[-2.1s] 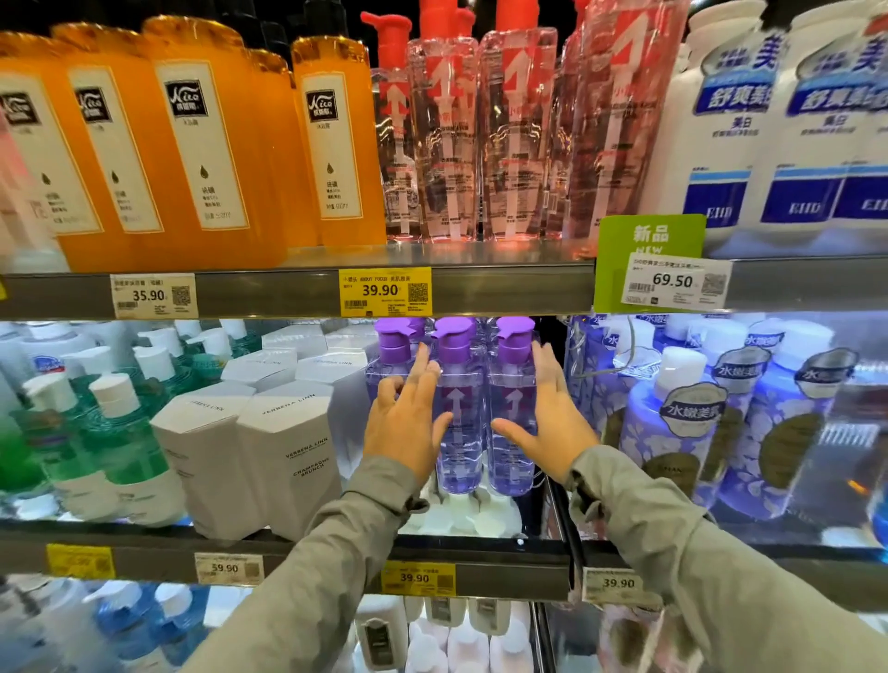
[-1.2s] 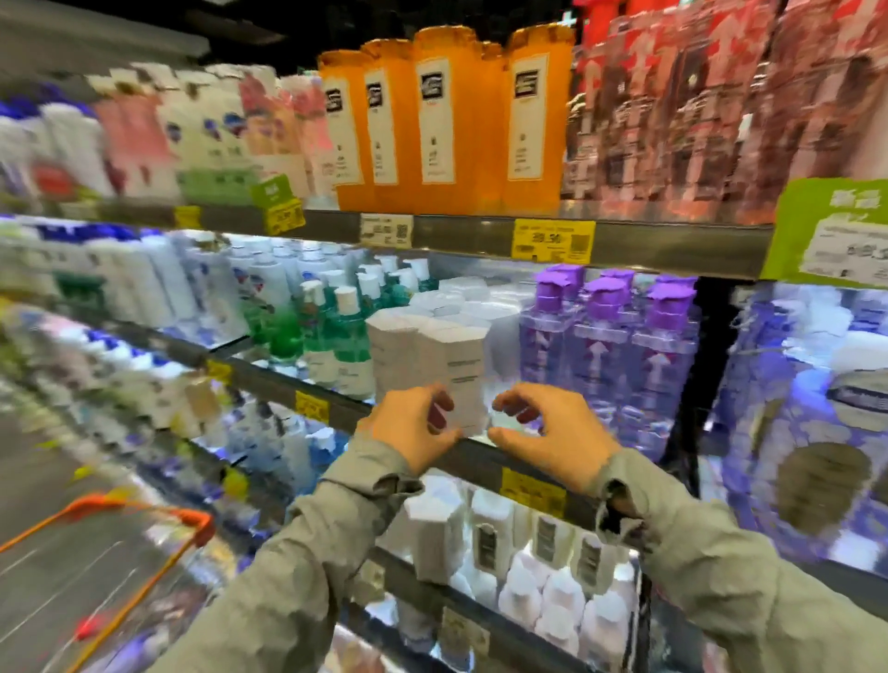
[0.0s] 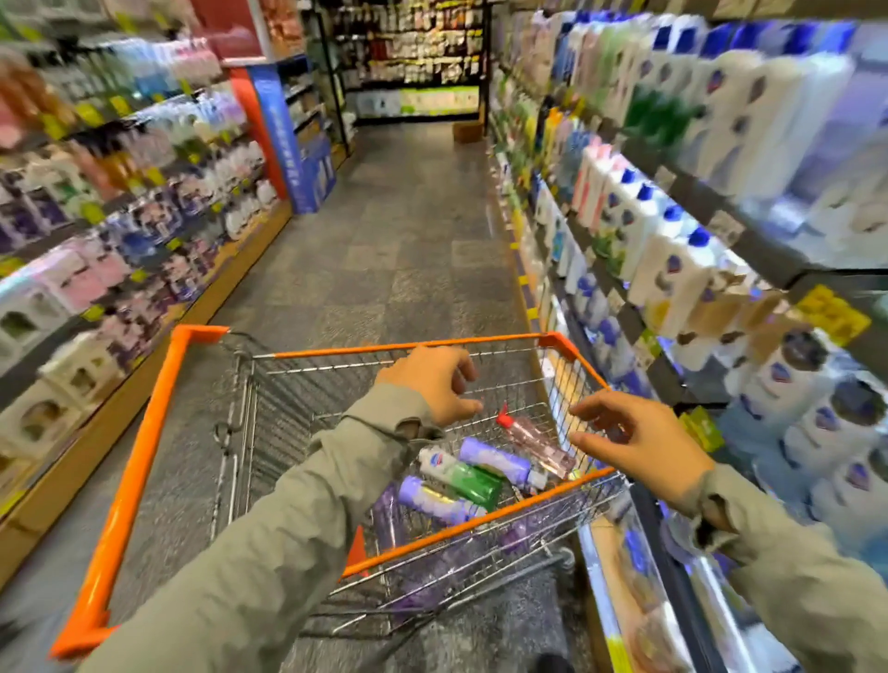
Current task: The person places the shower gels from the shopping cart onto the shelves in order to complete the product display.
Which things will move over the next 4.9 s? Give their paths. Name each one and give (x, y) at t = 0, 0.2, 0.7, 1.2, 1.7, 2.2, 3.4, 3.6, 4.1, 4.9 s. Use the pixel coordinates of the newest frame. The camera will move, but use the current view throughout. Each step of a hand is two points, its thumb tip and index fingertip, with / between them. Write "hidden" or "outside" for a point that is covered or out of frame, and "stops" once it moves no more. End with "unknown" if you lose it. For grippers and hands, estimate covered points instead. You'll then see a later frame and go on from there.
lavender floral shower gel bottle with white pump: (437, 501) (437, 501) (437, 501) (437, 501) (437, 501) (434, 503) (435, 488) (430, 478) (416, 462) (416, 365)
lavender floral shower gel bottle with white pump: (499, 462) (499, 462) (499, 462) (499, 462) (499, 462) (497, 470) (490, 452) (486, 440) (481, 437) (504, 370)
left hand: (483, 407)/(475, 383) (470, 392)/(462, 375) (447, 384)/(439, 373) (446, 434)/(441, 427) (455, 493)/(452, 472) (454, 539)/(468, 518) (472, 499)/(471, 477) (463, 503)/(456, 472) (425, 448)/(411, 455) (426, 324)/(407, 321)
right hand: (569, 442)/(568, 422) (535, 402)/(534, 387) (518, 379)/(509, 365) (494, 421)/(483, 407) (515, 477)/(508, 465) (530, 488)/(526, 467) (514, 472)/(517, 454) (503, 456)/(506, 439) (480, 433)/(482, 420) (501, 342)/(505, 334)

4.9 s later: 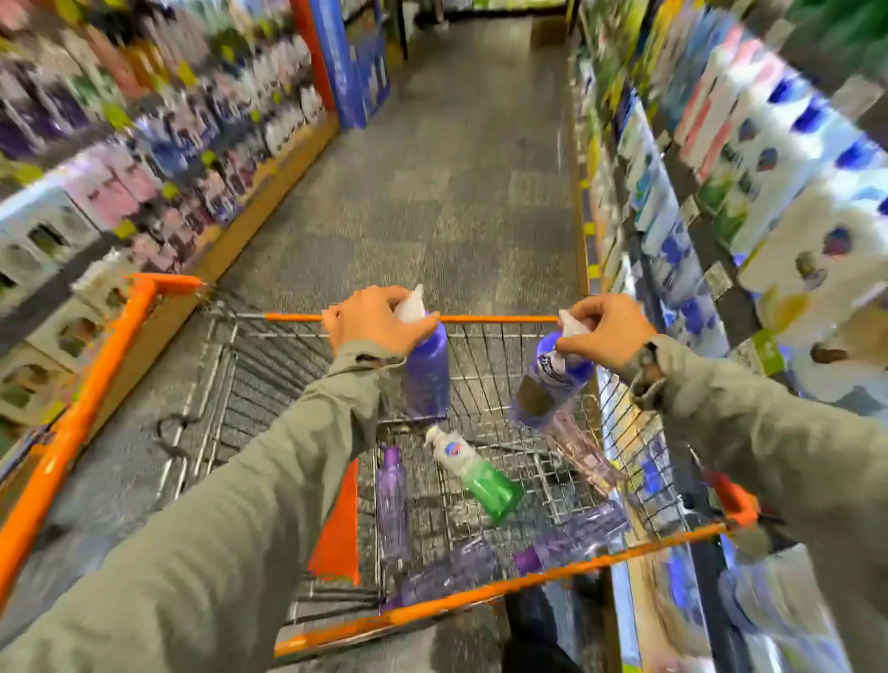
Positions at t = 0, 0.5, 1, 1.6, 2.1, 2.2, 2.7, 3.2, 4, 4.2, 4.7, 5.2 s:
lavender floral shower gel bottle with white pump: (425, 364) (463, 387) hidden hidden hidden hidden hidden hidden hidden hidden hidden hidden
lavender floral shower gel bottle with white pump: (551, 377) (661, 411) hidden hidden hidden hidden hidden hidden hidden hidden hidden hidden
left hand: (443, 308)/(418, 299) (537, 227)/(497, 210) unknown
right hand: (553, 344)/(560, 331) (705, 286)/(709, 286) unknown

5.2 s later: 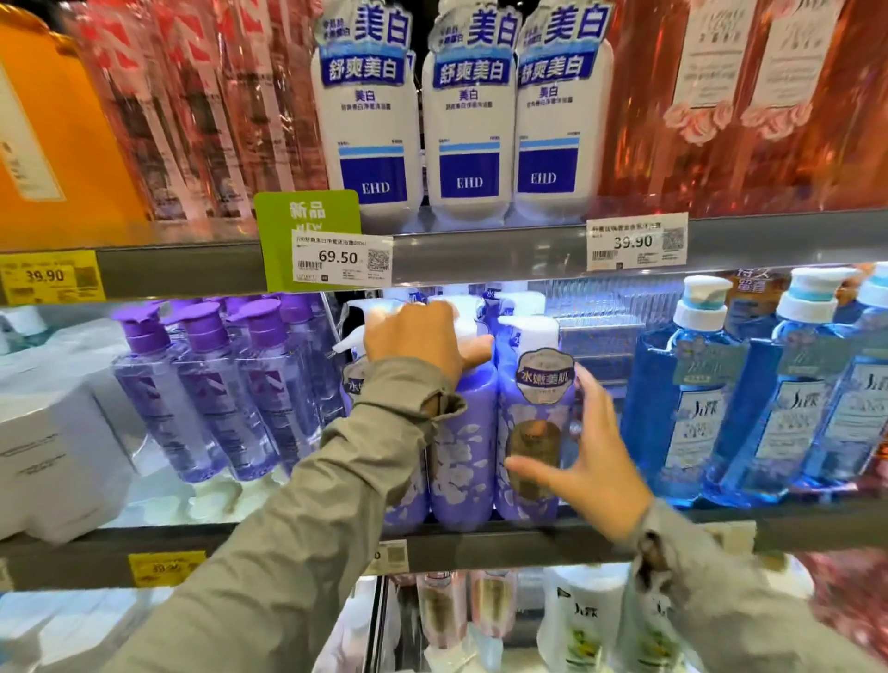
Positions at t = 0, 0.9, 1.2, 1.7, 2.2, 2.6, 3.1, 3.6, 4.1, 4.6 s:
lavender floral shower gel bottle with white pump: (462, 437) (472, 441) (463, 444) (453, 446) (457, 452) (457, 475) (457, 475) (457, 475) hidden hidden
lavender floral shower gel bottle with white pump: (533, 427) (545, 433) (538, 433) (532, 435) (533, 440) (545, 457) (545, 457) (545, 457) hidden hidden
left hand: (488, 329)/(444, 312) (489, 324)/(447, 328) (482, 350)/(478, 322) (485, 339)/(449, 310) (486, 343)/(446, 318) (470, 395)/(442, 356) (414, 458)/(395, 418) (183, 575)/(153, 541) outside unknown
right hand: (504, 460)/(557, 363) (508, 483)/(539, 424) (506, 484)/(541, 428) (502, 484)/(541, 429) (504, 487)/(530, 451) (530, 491)/(560, 477) (466, 469)/(470, 409) (246, 556)/(239, 483) outside unknown

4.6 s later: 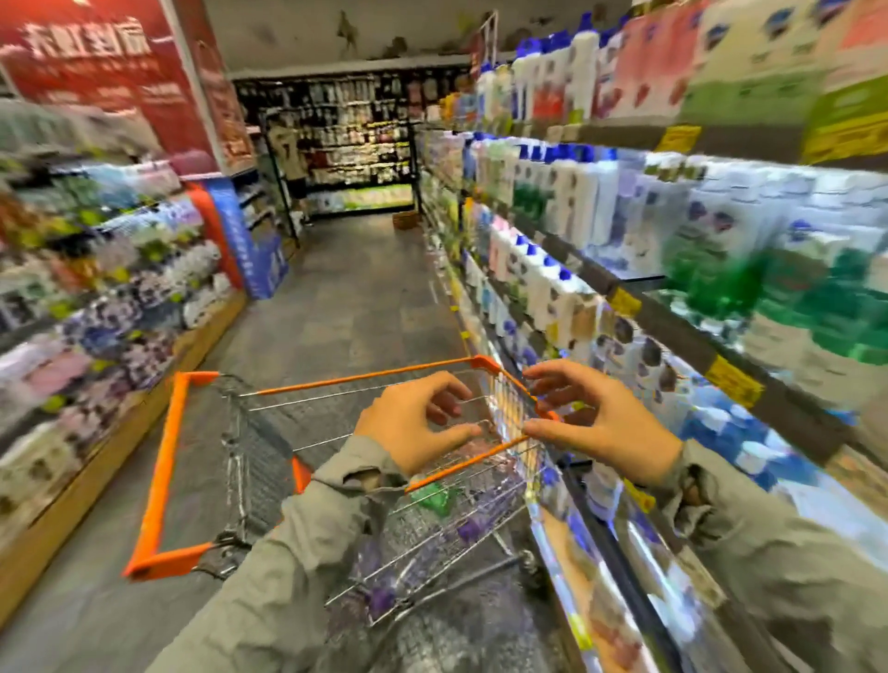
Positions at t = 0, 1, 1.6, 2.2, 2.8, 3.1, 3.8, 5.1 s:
white and green Safeguard pump bottle: (433, 495) (433, 495) (433, 495) (433, 495) (433, 495) (433, 495) (416, 497) (394, 451)
clear purple pump bottle with arrow label: hidden (362, 536) (362, 536) (362, 536) (362, 536) (362, 536) (364, 534) (359, 474)
left hand: (481, 434)/(472, 405) (410, 364)/(398, 350) (363, 375)/(355, 361) (357, 447)/(350, 439) (366, 501)/(350, 493) (368, 515)/(345, 502) (375, 520)/(341, 515) (369, 461)/(340, 456)
right hand: (524, 428)/(521, 378) (452, 334)/(435, 326) (391, 357)/(380, 350) (373, 417)/(367, 413) (384, 468)/(380, 457) (388, 486)/(385, 472) (400, 501)/(405, 472) (381, 454)/(384, 438)

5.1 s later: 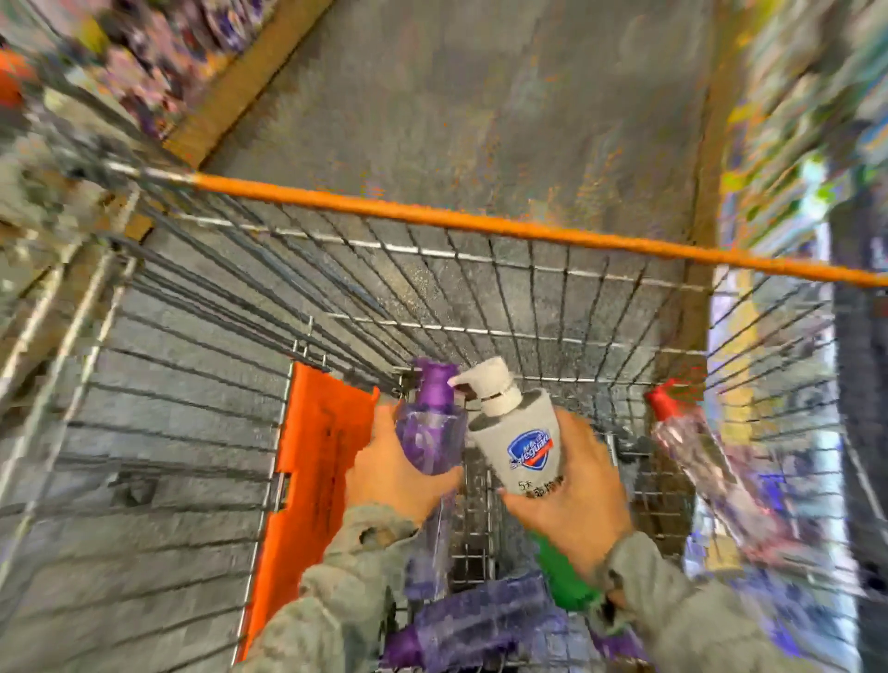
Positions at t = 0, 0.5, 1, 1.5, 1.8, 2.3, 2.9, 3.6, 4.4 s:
white and green Safeguard pump bottle: (534, 483) outside hidden hidden hidden hidden hidden hidden hidden
clear purple pump bottle with arrow label: (430, 479) outside hidden hidden hidden hidden hidden hidden hidden
left hand: (465, 459)/(403, 402) (639, 548)/(457, 379) unknown
right hand: (499, 492)/(522, 417) outside unknown

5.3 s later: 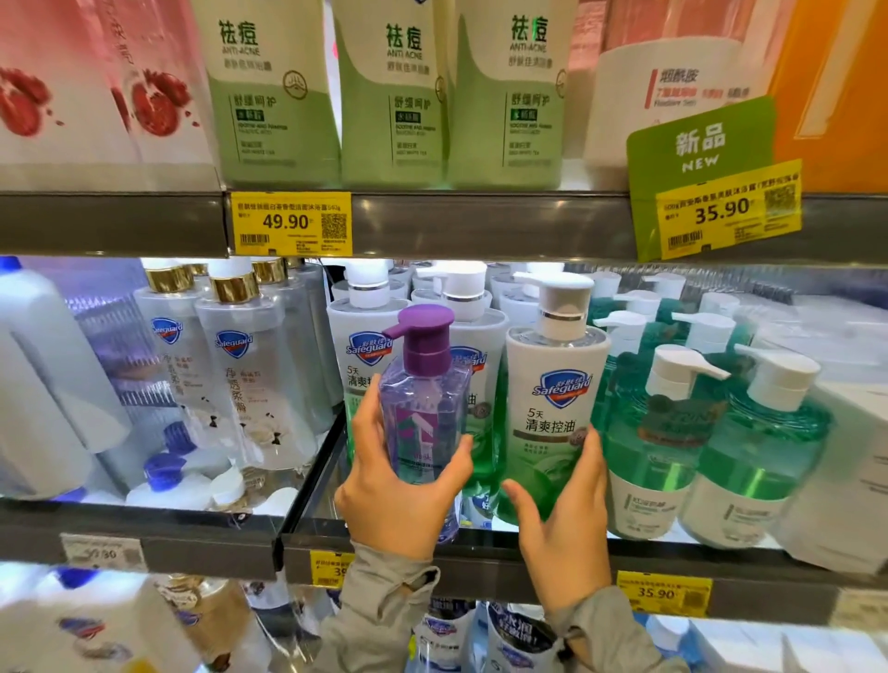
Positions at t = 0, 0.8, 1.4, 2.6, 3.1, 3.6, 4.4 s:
white and green Safeguard pump bottle: (549, 409) (556, 405) (555, 382) (562, 389) stops
clear purple pump bottle with arrow label: (425, 427) (427, 427) (425, 421) (464, 427) (474, 425) (532, 432) outside
left hand: (473, 439)/(377, 372) (475, 442)/(379, 372) (472, 435)/(375, 367) (519, 440)/(419, 366) (498, 474)/(452, 400) (570, 479)/(505, 409) outside
right hand: (508, 481)/(581, 420) (519, 499)/(579, 430) (508, 472)/(515, 485) (594, 500)/(622, 520) (576, 538)/(593, 548) (621, 547)/(637, 552) outside

